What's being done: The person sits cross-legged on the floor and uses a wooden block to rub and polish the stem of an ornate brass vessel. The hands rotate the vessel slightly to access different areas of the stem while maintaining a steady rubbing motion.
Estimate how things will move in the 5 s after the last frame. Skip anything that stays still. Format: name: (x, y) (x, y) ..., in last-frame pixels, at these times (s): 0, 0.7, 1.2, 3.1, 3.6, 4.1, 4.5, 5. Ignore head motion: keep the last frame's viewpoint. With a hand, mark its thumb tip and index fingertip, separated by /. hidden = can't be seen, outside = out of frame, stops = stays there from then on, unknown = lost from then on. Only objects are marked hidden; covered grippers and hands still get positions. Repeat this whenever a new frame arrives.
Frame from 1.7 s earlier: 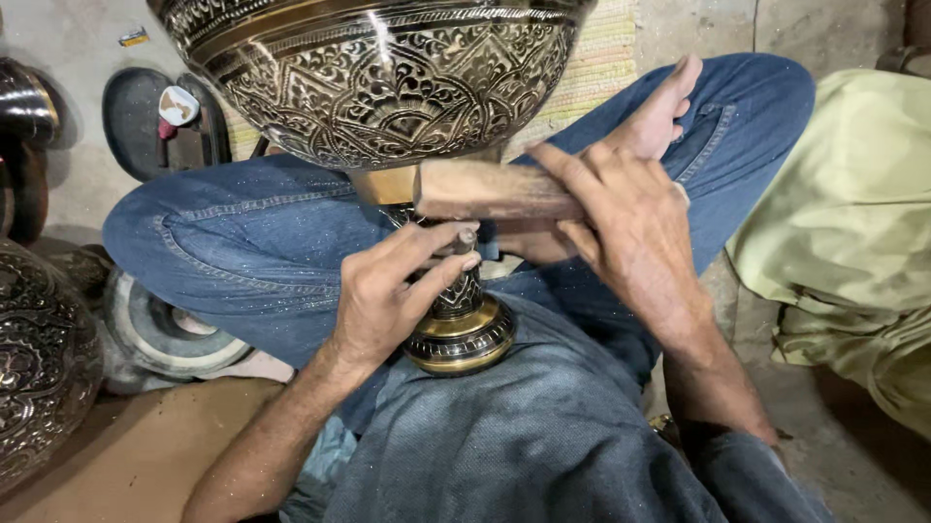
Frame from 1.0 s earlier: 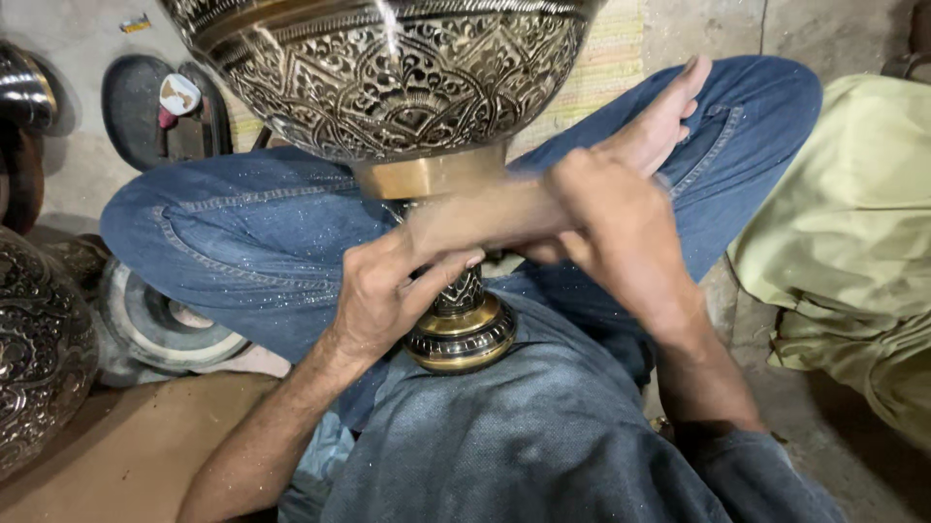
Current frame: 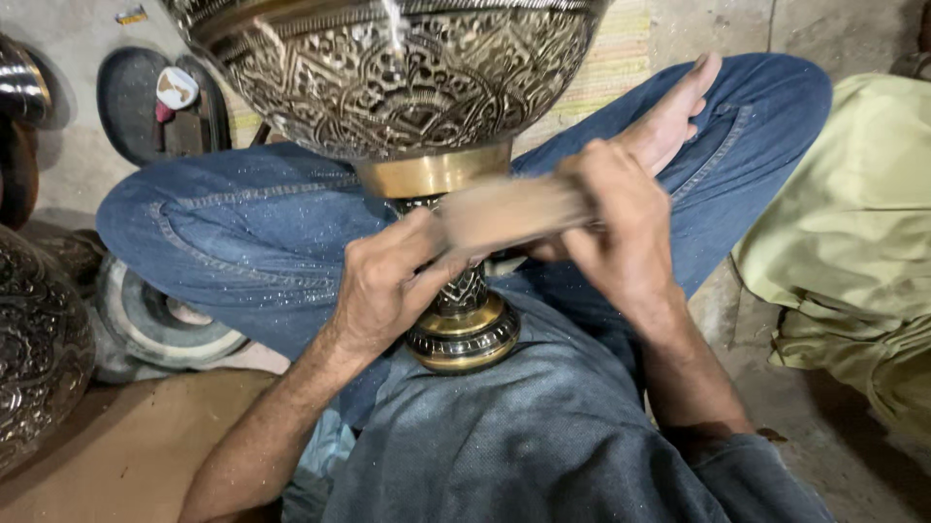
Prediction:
ornate engraved brass vessel: (416, 102) (416, 102) (416, 102) (416, 102) (418, 58) (413, 66) (399, 90) (399, 90)
long wooden block: (538, 206) (578, 184) (601, 159) outside outside outside (570, 220) (561, 235)
small metal chisel: hidden (485, 229) (488, 225) (154, 162) (280, 200) (394, 234) (478, 260) hidden
left hand: (474, 257)/(472, 214) (472, 260)/(475, 216) (475, 257)/(474, 216) (143, 156)/(115, 122) unknown
right hand: (565, 216)/(570, 169) (560, 221)/(573, 151) (545, 204)/(556, 196) (565, 50)/(602, 20) outside outside (589, 237)/(599, 182) (587, 263)/(583, 204)

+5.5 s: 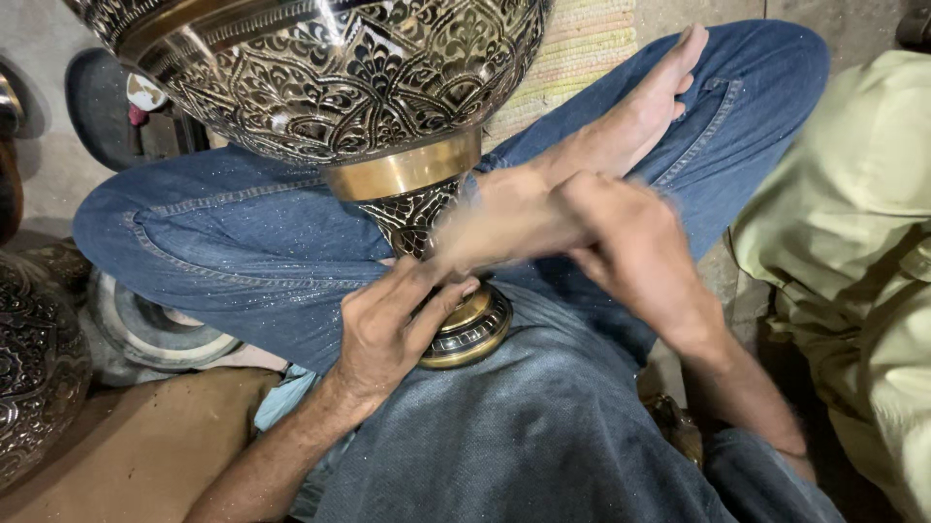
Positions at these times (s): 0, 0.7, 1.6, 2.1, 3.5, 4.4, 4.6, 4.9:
long wooden block: (535, 228) (518, 231) (579, 179) (590, 169) (510, 216) (498, 224) (556, 166) (504, 237)
small metal chisel: hidden hidden (467, 260) (467, 256) hidden hidden (443, 265) (424, 268)
left hand: (467, 291)/(455, 258) (461, 291)/(453, 253) (461, 291)/(453, 251) (461, 288)/(458, 247) (445, 296)/(432, 263) stops
right hand: (561, 244)/(570, 210) (546, 253)/(545, 212) (553, 250)/(542, 219) (551, 245)/(548, 212) (539, 232)/(520, 175) (535, 235)/(526, 204) (539, 240)/(521, 195) (531, 244)/(523, 203)

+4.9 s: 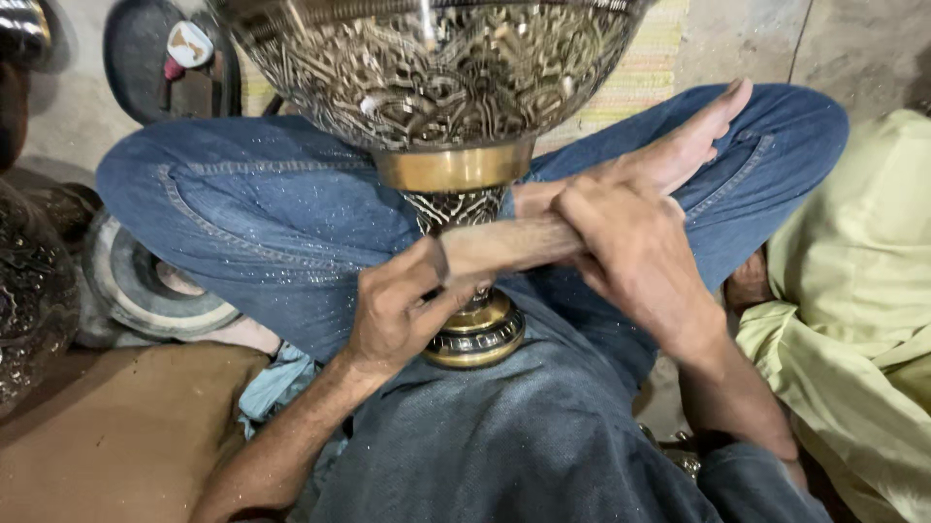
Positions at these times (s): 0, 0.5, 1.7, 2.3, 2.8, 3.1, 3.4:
long wooden block: (545, 240) (557, 205) (536, 217) (557, 209) (594, 161) (543, 219) (541, 225)
small metal chisel: (463, 259) (432, 258) hidden (475, 246) (470, 242) hidden hidden
left hand: (476, 289)/(474, 250) (449, 267)/(443, 230) (468, 278)/(469, 247) (468, 270)/(466, 242) (461, 270)/(468, 236) (463, 267)/(463, 237) (462, 271)/(466, 244)
right hand: (569, 251)/(571, 210) (578, 239)/(579, 184) (555, 225)/(557, 194) (546, 222)/(555, 189) (562, 224)/(556, 186) (548, 227)/(555, 199) (563, 234)/(554, 186)

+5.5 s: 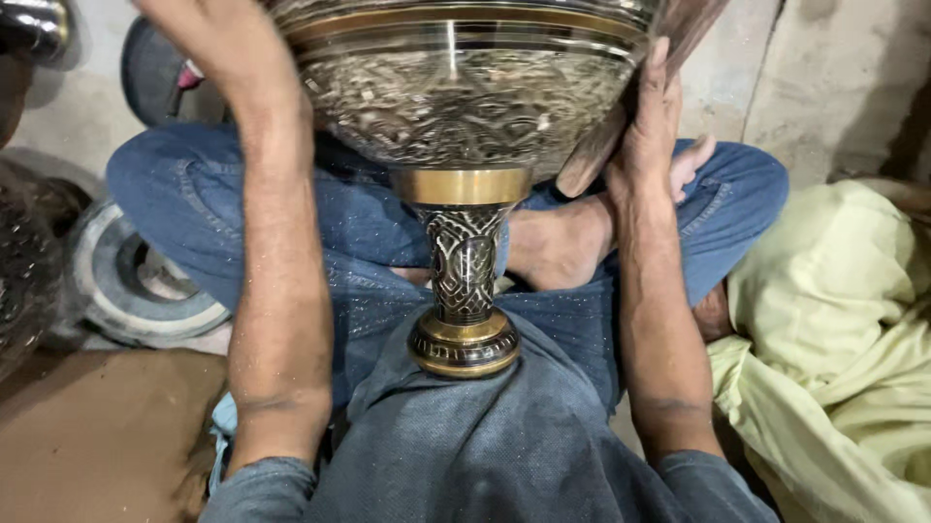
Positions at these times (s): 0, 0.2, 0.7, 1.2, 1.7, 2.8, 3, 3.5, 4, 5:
long wooden block: (640, 94) (651, 88) (574, 215) (605, 235) (584, 218) (573, 252) (587, 234) (573, 255) (555, 246) (517, 221)
small metal chisel: hidden hidden (465, 291) (466, 287) (466, 282) hidden hidden hidden hidden (438, 283)
right hand: (673, 58)/(652, 31) (660, 63)/(651, 45) (587, 250)/(601, 183) (587, 244)/(584, 189) (583, 264)/(584, 213) (567, 276)/(573, 226) (573, 247)/(571, 202) (566, 276)/(568, 213) (571, 263)/(565, 212) (562, 253)/(545, 205)

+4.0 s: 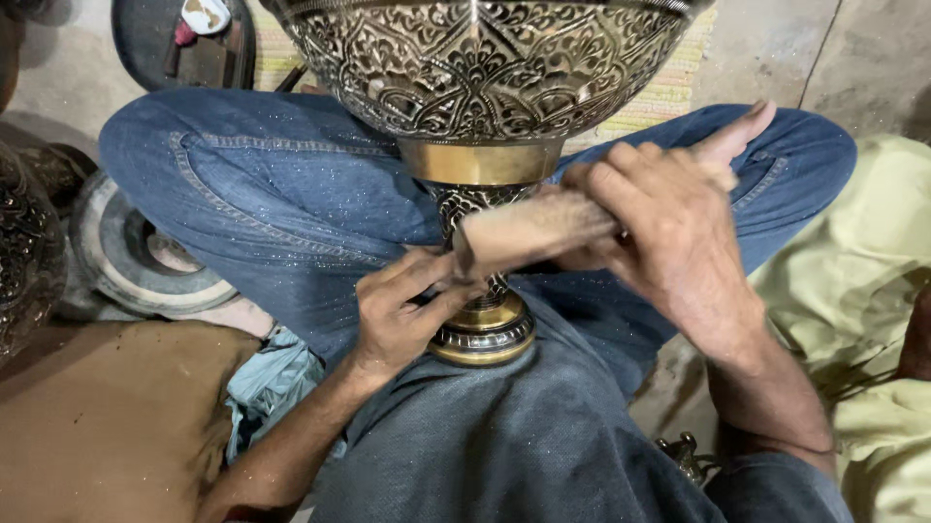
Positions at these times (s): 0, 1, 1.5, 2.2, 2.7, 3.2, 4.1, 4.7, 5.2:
long wooden block: (575, 219) (533, 192) (582, 153) (539, 209) (532, 206) (589, 164) (599, 191) (605, 188) (631, 185)
small metal chisel: hidden (448, 259) (444, 260) (447, 263) (448, 262) (390, 234) (496, 234) hidden hidden
left hand: (469, 287)/(461, 255) (464, 280)/(445, 255) (461, 280)/(448, 247) (462, 280)/(449, 252) (462, 285)/(449, 261) (413, 237)/(398, 206) (505, 254)/(495, 233) (475, 250)/(462, 232) (470, 252)/(449, 228)
right hand: (591, 238)/(586, 181) (581, 227)/(565, 174) (563, 219)/(565, 169) (570, 235)/(566, 194) (562, 237)/(564, 189) (601, 206)/(618, 158) (607, 217)/(606, 143) (605, 210)/(585, 137) (580, 214)/(610, 154)

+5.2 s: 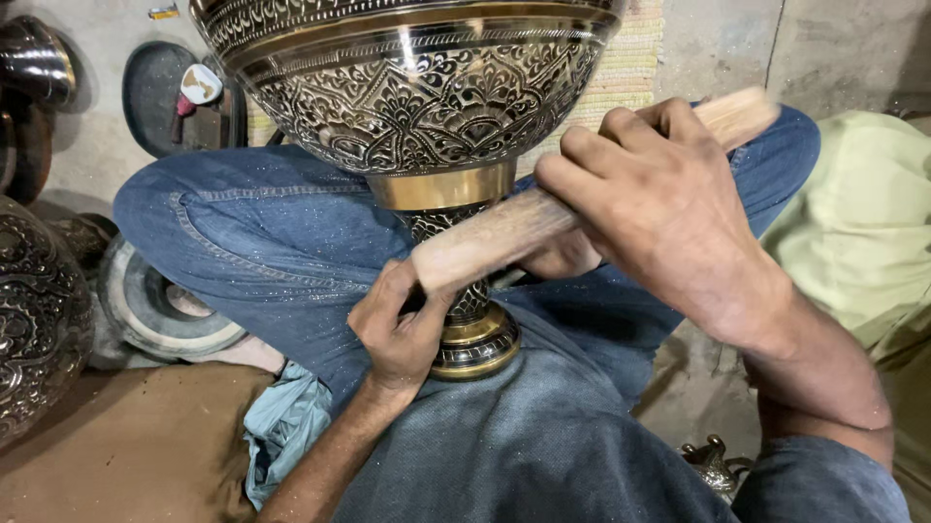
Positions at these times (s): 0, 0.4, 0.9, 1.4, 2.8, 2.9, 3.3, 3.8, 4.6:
long wooden block: (585, 196) (581, 200) (575, 204) (525, 209) (622, 164) (563, 198) (525, 206) (517, 184) (532, 216)
right hand: (542, 228)/(559, 171) (552, 239)/(556, 181) (550, 239)/(558, 182) (536, 243)/(557, 183) (562, 227)/(547, 170) (569, 229)/(551, 172) (550, 245)/(551, 176) (545, 241)/(547, 176) (546, 248)/(553, 189)

